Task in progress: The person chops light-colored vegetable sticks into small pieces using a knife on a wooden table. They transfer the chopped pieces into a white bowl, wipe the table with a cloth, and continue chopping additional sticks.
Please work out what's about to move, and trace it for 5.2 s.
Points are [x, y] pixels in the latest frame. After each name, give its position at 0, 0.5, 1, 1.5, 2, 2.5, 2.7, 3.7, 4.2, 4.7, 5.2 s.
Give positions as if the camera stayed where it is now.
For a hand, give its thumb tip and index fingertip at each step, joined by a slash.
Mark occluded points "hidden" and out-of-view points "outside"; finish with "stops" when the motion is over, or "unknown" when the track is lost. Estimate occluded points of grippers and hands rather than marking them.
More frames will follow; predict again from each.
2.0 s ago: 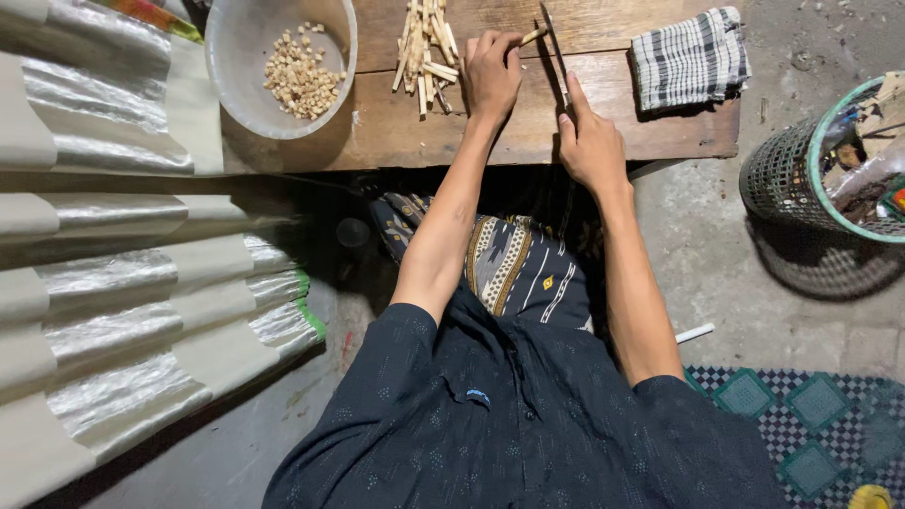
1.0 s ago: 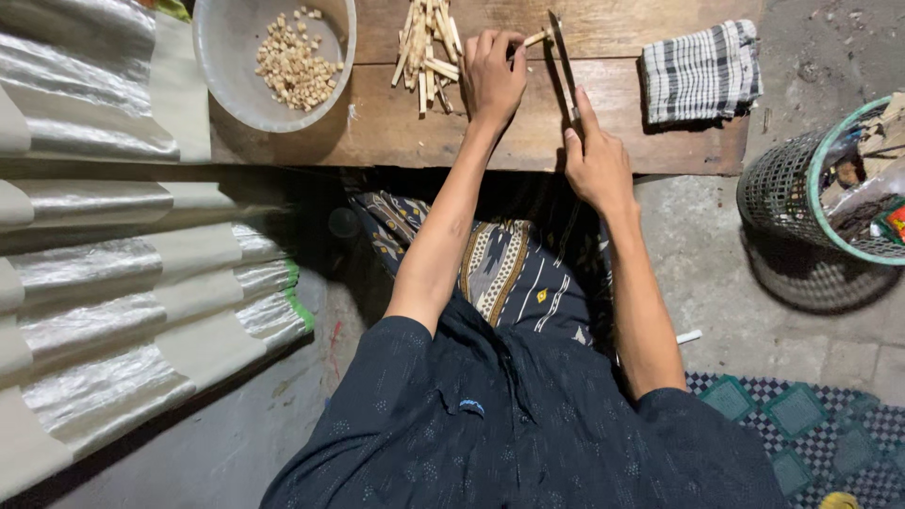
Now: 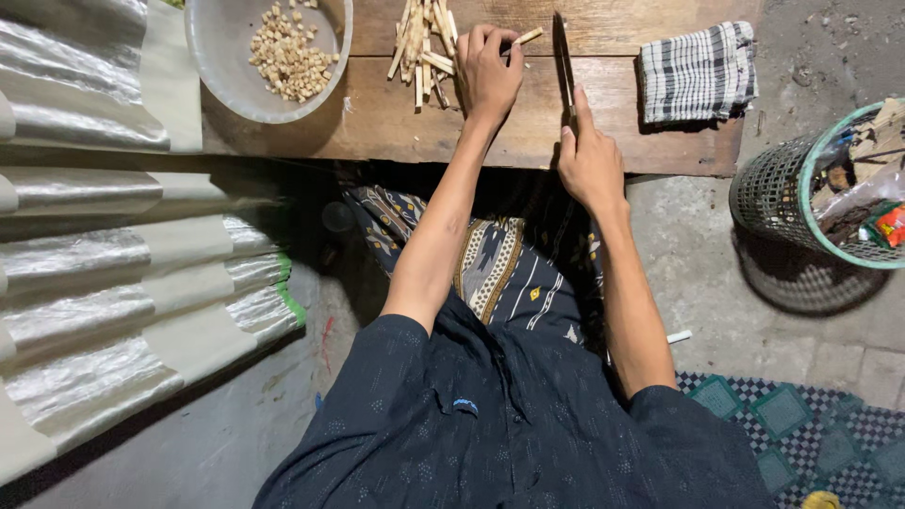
kitchen knife: [566, 71] [563, 70] [551, 76] [548, 78] [546, 78] [547, 79] [551, 78] [545, 78] stops
right hand: [566, 134]/[580, 85] [562, 132]/[576, 83] [560, 135]/[570, 86] [559, 137]/[567, 87] [558, 140]/[564, 91] [557, 140]/[563, 91] [559, 138]/[566, 89] [558, 138]/[563, 89] [555, 140]/[559, 91] [554, 141]/[556, 93] [558, 139]/[563, 89]

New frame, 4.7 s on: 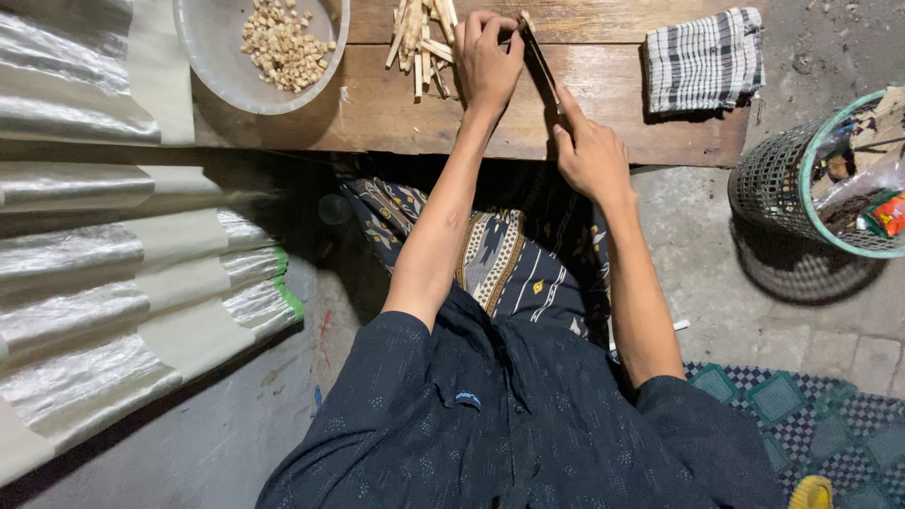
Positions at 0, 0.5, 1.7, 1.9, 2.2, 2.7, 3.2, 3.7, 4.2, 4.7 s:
kitchen knife: [544, 68] [548, 69] [638, 49] [564, 62] [555, 65] [600, 64] [616, 44] [613, 35] [597, 62] [538, 50]
pale vegetable stick: hidden hidden hidden hidden hidden hidden hidden hidden [455, 29] [494, 17]
left hand: [517, 32]/[512, 28] [516, 34]/[513, 30] [527, 39]/outside [522, 49]/[539, 4] [526, 52]/[542, 3] [517, 37]/outside [443, 55]/[444, 44] [434, 47]/[435, 31] [456, 30]/[457, 13] [497, 24]/outside
right hand: [559, 133]/[561, 84] [563, 131]/[568, 79] [636, 104]/[649, 60] [581, 118]/[587, 68] [564, 121]/[567, 83] [593, 112]/[611, 79] [599, 101]/[623, 69] [601, 95]/[623, 63] [591, 107]/[612, 71] [542, 97]/[554, 61]

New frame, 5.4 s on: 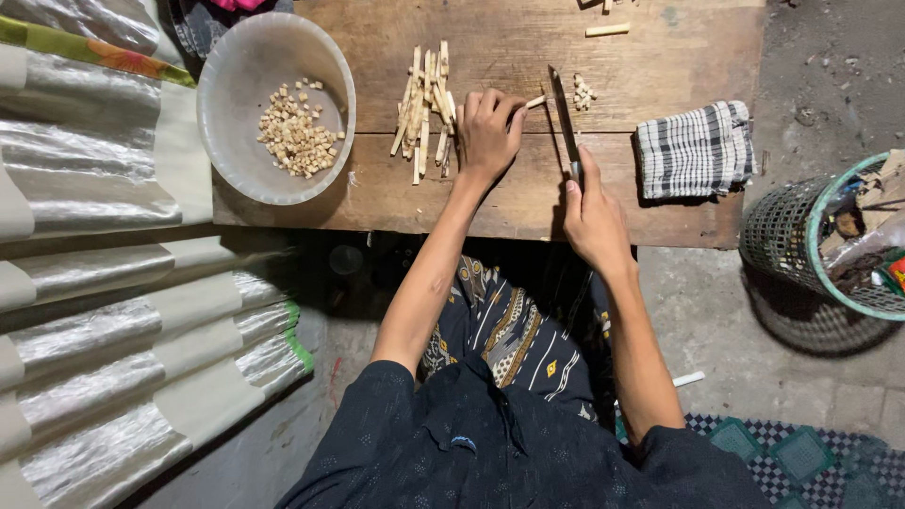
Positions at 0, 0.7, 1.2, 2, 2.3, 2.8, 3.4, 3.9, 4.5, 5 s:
kitchen knife: [566, 127] [553, 128] [580, 147] [568, 127] [548, 129] [547, 127] [544, 130] [547, 135] [577, 129] [549, 136]
right hand: [573, 186]/[585, 146] [561, 193]/[570, 149] [589, 197]/[597, 152] [573, 187]/[585, 143] [556, 188]/[566, 142] [554, 189]/[566, 147] [554, 187]/[565, 145] [557, 193]/[567, 152] [598, 178]/[599, 136] [562, 193]/[568, 152]

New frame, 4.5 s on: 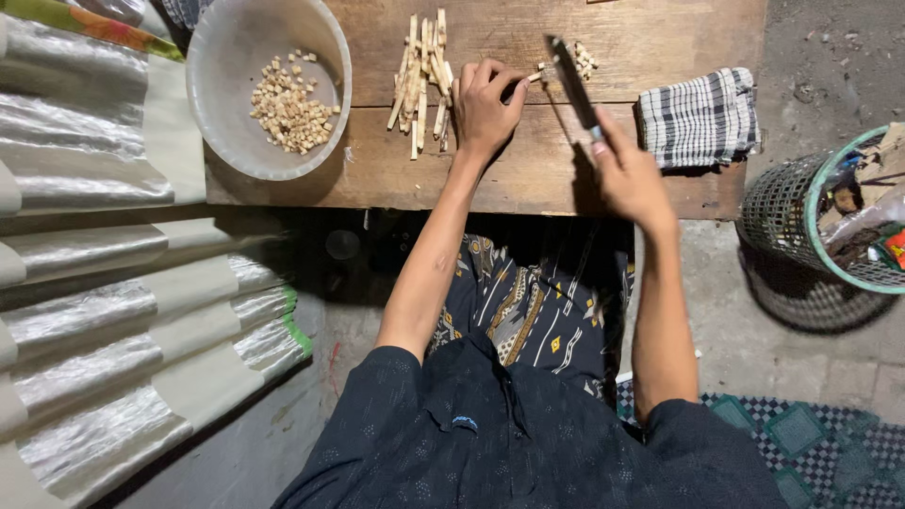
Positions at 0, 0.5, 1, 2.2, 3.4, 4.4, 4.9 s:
kitchen knife: [578, 96] [549, 104] [547, 107] [583, 123] [575, 91] [581, 101] [575, 102]
left hand: [526, 82]/[521, 78] [523, 84]/[517, 80] [526, 84]/[521, 79] [535, 101]/[549, 71] [541, 82]/[544, 67] [538, 81]/[541, 70] [534, 80]/[535, 64]
right hand: [600, 146]/[601, 103] [563, 163]/[569, 121] [559, 166]/[566, 122] [602, 181]/[606, 140] [578, 159]/[593, 116] stops

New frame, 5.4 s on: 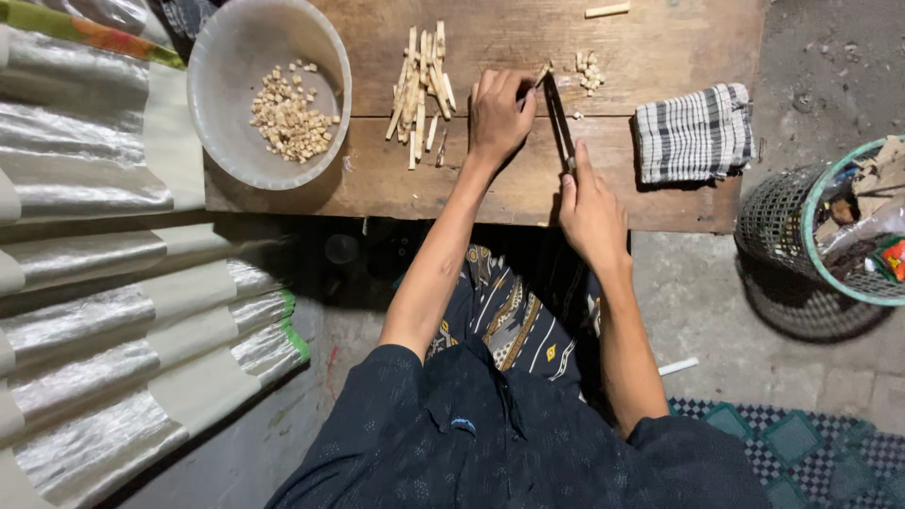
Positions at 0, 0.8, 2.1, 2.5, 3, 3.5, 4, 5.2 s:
kitchen knife: [560, 120] [557, 121] [567, 118] [556, 118] [552, 113] [550, 112] [584, 127] [561, 131]
left hand: [531, 94]/[529, 82] [534, 89]/[529, 85] [537, 92]/[531, 88] [535, 94]/[531, 88] [535, 96]/[532, 89] [534, 94]/[529, 86] [562, 111]/[573, 84] [463, 97]/[439, 73]
right hand: [567, 181]/[583, 139] [564, 183]/[574, 134] [573, 184]/[589, 139] [565, 175]/[579, 132] [560, 173]/[573, 128] [561, 168]/[571, 124] [603, 186]/[601, 147] [573, 173]/[566, 164]

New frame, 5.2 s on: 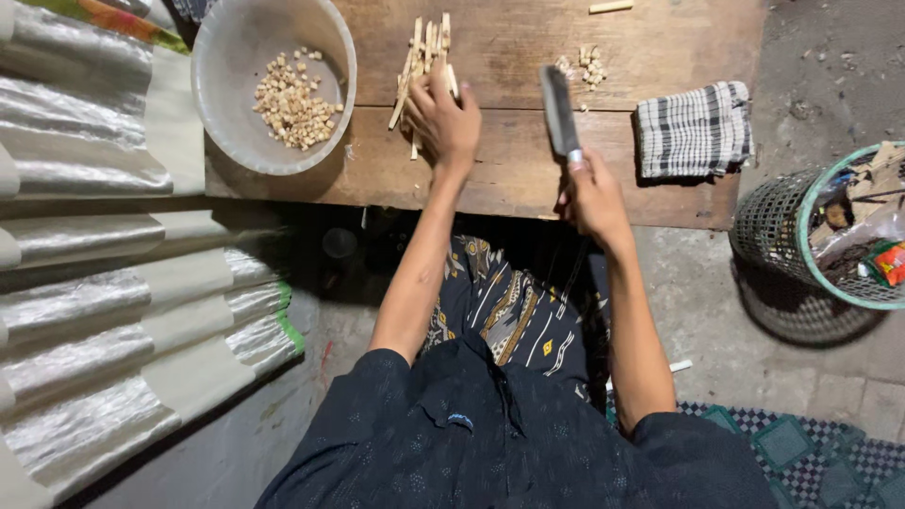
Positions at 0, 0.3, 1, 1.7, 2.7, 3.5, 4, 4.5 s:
kitchen knife: [563, 124] [572, 122] [581, 118] [561, 107] [570, 118] [582, 106] [578, 103] [574, 101]
left hand: [466, 89]/[443, 64] [451, 94]/[441, 73] [536, 94]/[537, 81] [533, 88]/[534, 78] [538, 91]/[538, 80] [536, 93]/[537, 80] [533, 89]/[534, 78] [533, 85]/[530, 77]
right hand: [574, 167]/[566, 158] [582, 166]/[576, 149] [585, 166]/[594, 141] [567, 164]/[583, 123] [575, 171]/[592, 130] [581, 167]/[601, 124] [577, 167]/[597, 124] [577, 169]/[594, 128]

